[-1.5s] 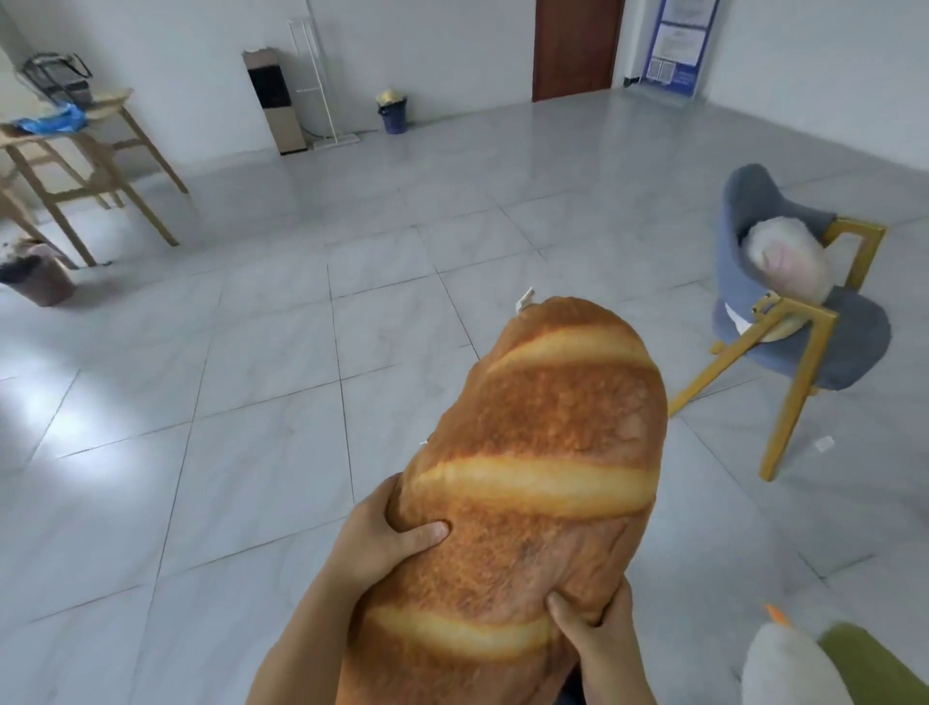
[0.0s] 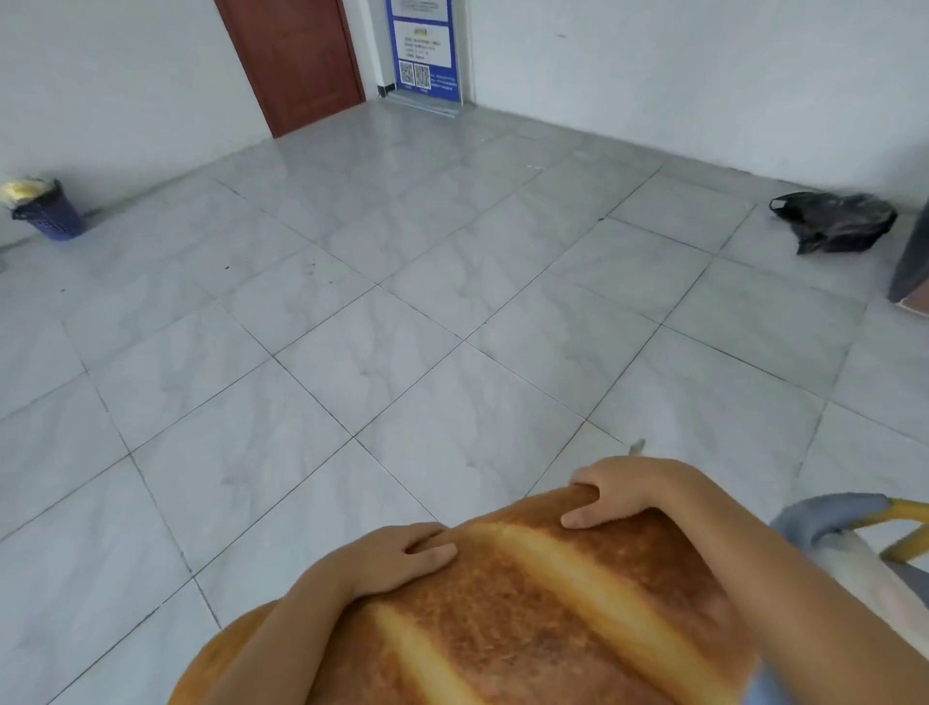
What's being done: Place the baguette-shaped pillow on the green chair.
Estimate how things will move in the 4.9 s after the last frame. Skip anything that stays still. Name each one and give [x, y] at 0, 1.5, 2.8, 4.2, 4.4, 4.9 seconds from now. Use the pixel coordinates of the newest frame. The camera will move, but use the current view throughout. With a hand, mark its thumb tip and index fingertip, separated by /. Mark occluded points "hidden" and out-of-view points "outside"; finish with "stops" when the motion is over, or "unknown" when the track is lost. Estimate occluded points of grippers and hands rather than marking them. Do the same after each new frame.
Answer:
baguette-shaped pillow: [486, 632] [854, 203] outside hidden hidden hidden
left hand: [454, 549]/[460, 543] [839, 151]/[807, 177] outside outside outside unknown
right hand: [554, 517]/[573, 501] outside outside unknown

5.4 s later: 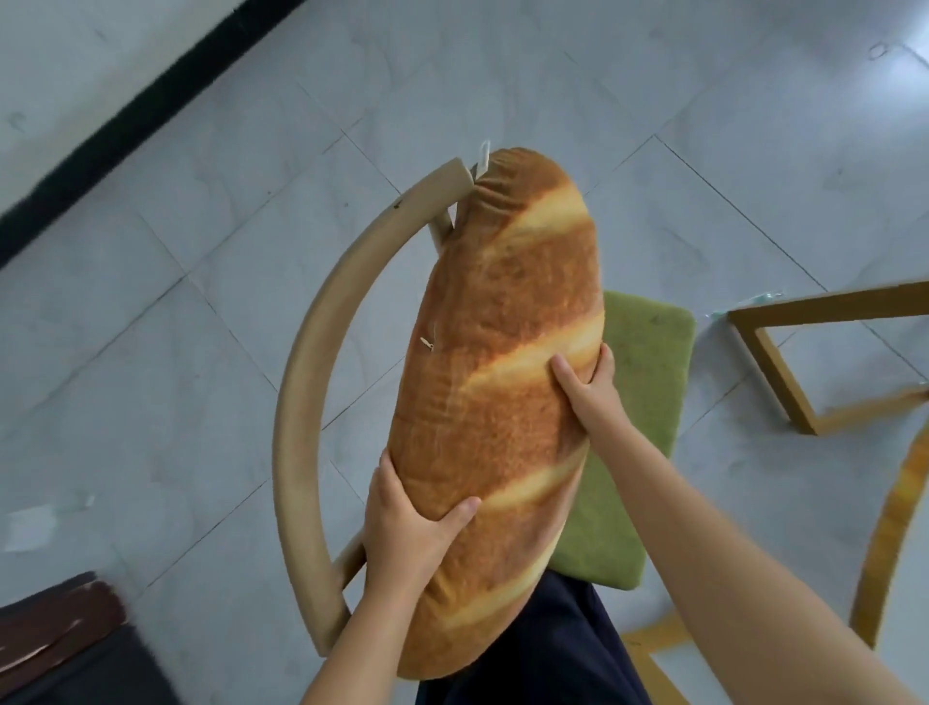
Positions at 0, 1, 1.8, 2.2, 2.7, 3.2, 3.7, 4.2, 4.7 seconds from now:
baguette-shaped pillow: [496, 407] [670, 273] [494, 454] [474, 440] [474, 440] [476, 436] [491, 404] [510, 382] [566, 375]
left hand: [478, 494]/[385, 438] [603, 583]/[523, 425] [435, 524]/[407, 486] [499, 513]/[413, 432] [414, 490]/[377, 444] [500, 504]/[434, 480] [507, 609]/[454, 529] [496, 627]/[450, 532] outside
right hand: [550, 356]/[600, 342] [722, 244]/[724, 344] [577, 434]/[612, 398] [515, 455]/[537, 500] [493, 468]/[513, 509] [472, 360]/[498, 295] [482, 465]/[512, 396] [481, 466]/[502, 406] outside/[299, 584]

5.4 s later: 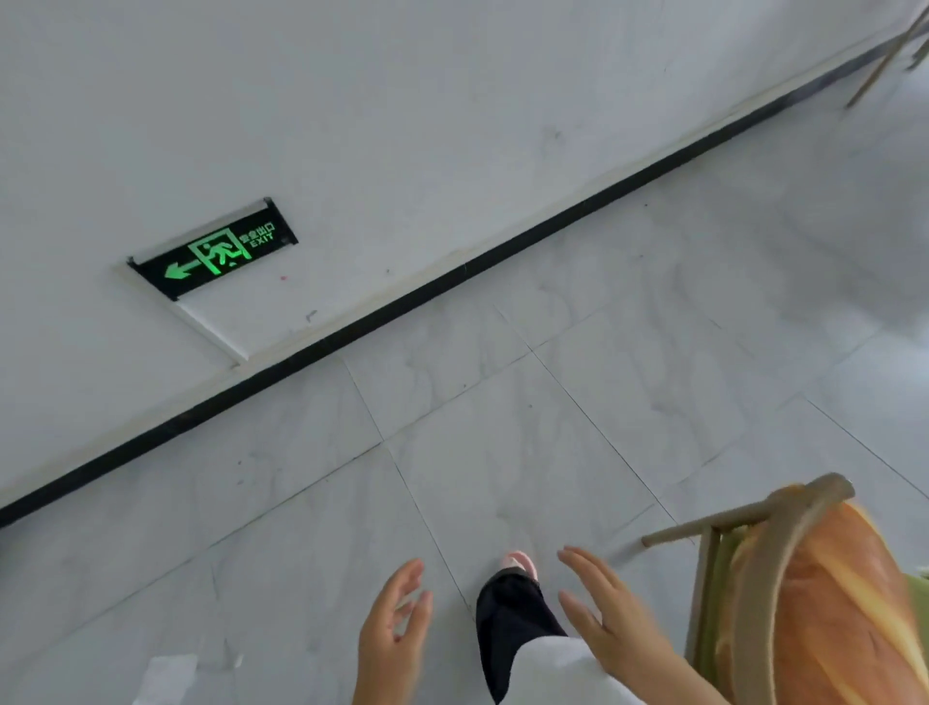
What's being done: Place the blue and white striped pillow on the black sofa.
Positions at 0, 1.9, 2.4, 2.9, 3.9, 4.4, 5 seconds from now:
left hand: [437, 588]/[430, 566] outside outside outside outside outside outside
right hand: [592, 610]/[554, 530] outside unknown

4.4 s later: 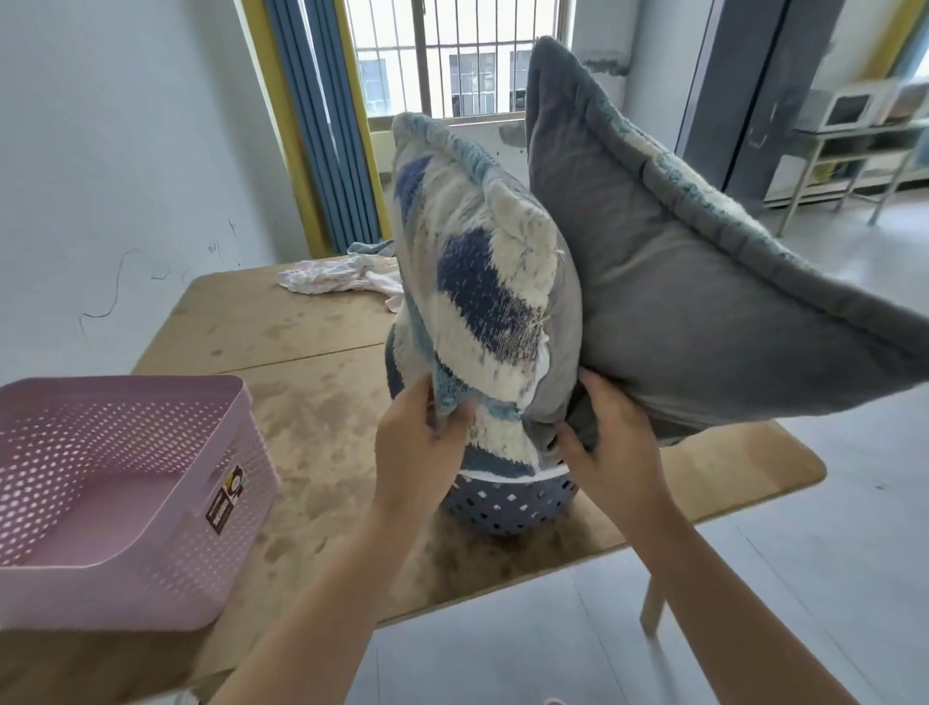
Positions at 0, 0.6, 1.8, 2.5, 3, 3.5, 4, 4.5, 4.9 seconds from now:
blue and white striped pillow: [483, 305] [479, 289] [495, 313] [603, 312] [622, 300] [661, 275] [754, 244] [695, 230] [686, 236]
blue and white striped pillow with gray back: [690, 283] [659, 274] [648, 103] stops
dark perforated round basket: [508, 494] [508, 494] [508, 494] [508, 494] [508, 494] [543, 477] [544, 507] [553, 506] [521, 486]
left hand: [475, 399]/[474, 384] [526, 354]/[479, 287] [481, 295]/[496, 257] [500, 342]/[424, 284] [535, 326]/[527, 304] [513, 426]/[492, 427] [517, 410]/[484, 424] [490, 480]/[493, 443] [515, 455]/[501, 431]
right hand: [554, 422]/[561, 375] [603, 377]/[681, 339] [509, 468]/[564, 325] [700, 345]/[710, 334] [571, 348]/[652, 336] [722, 258]/[732, 261] [909, 141]/outside [801, 136]/[819, 124] [813, 168]/[814, 155]

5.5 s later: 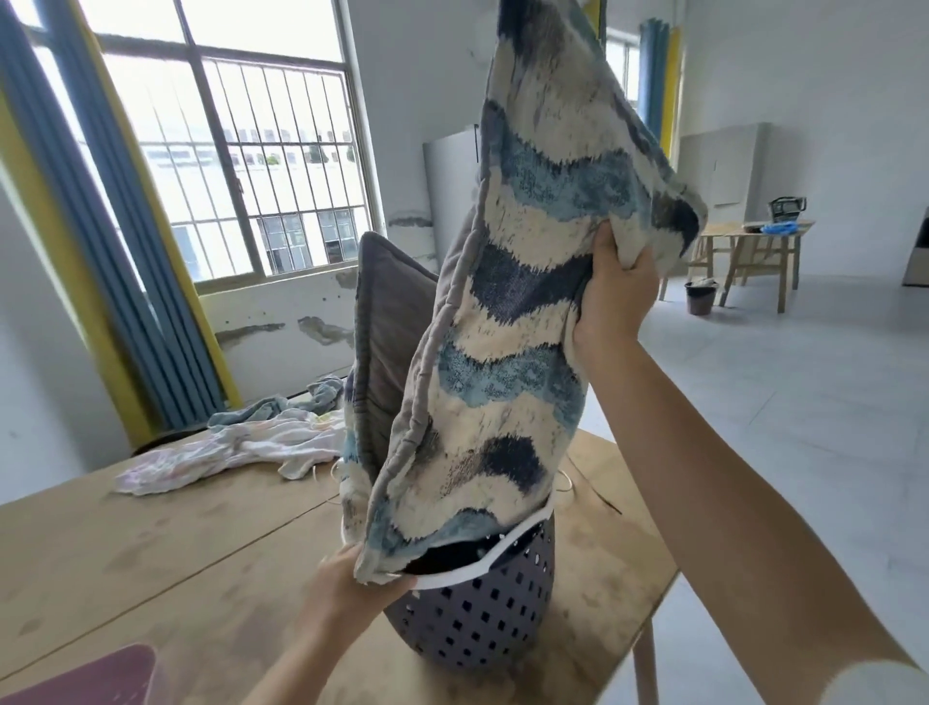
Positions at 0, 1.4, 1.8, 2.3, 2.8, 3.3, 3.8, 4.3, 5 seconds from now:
blue and white striped pillow: [523, 298] [622, 397] outside hidden hidden hidden hidden hidden hidden
dark perforated round basket: [472, 599] hidden [688, 538] hidden hidden hidden hidden hidden hidden
left hand: [416, 580]/[405, 568] [578, 264]/[546, 244] outside unknown
right hand: [600, 223]/[604, 220] [787, 259]/[913, 173] outside unknown

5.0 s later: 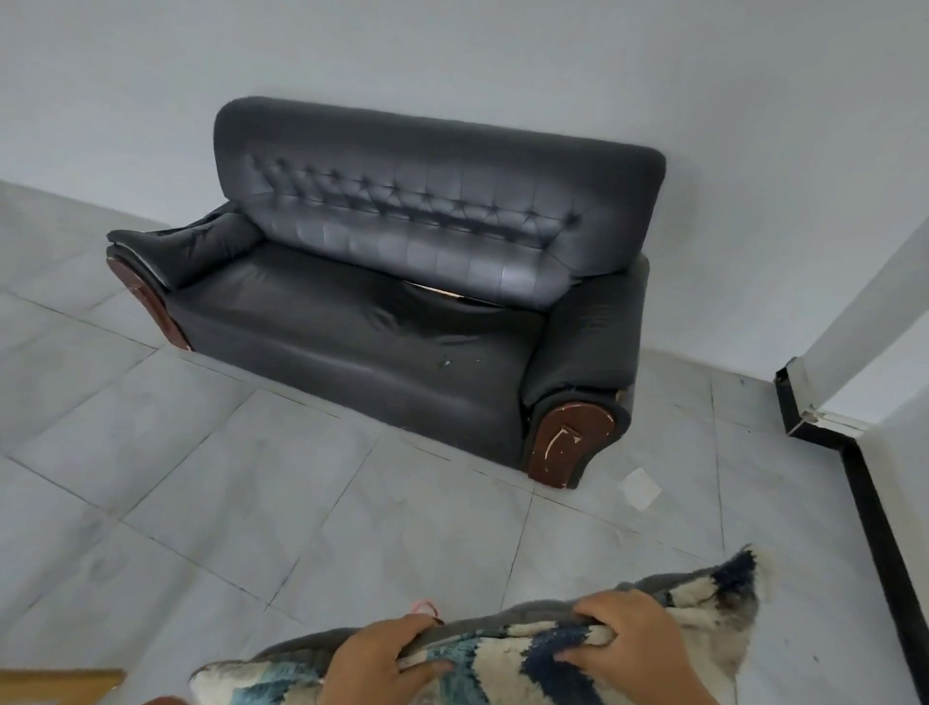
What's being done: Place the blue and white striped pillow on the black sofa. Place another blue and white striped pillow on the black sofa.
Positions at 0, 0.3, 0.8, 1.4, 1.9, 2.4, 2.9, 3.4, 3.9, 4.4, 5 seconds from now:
blue and white striped pillow: [501, 666] [447, 387] [438, 263] [466, 224] [478, 251] [477, 268] [475, 269] [477, 281] [479, 231] [479, 231] hidden
left hand: [476, 654]/[449, 634] [431, 392]/[418, 390] unknown
right hand: [547, 621]/[564, 644] [486, 403]/[505, 406] [459, 273]/[473, 298] [485, 238]/[498, 254] [509, 269]/[518, 253] [490, 280]/[501, 284] [489, 294]/[507, 304] [492, 309]/[511, 303] [481, 260]/[491, 257] unknown

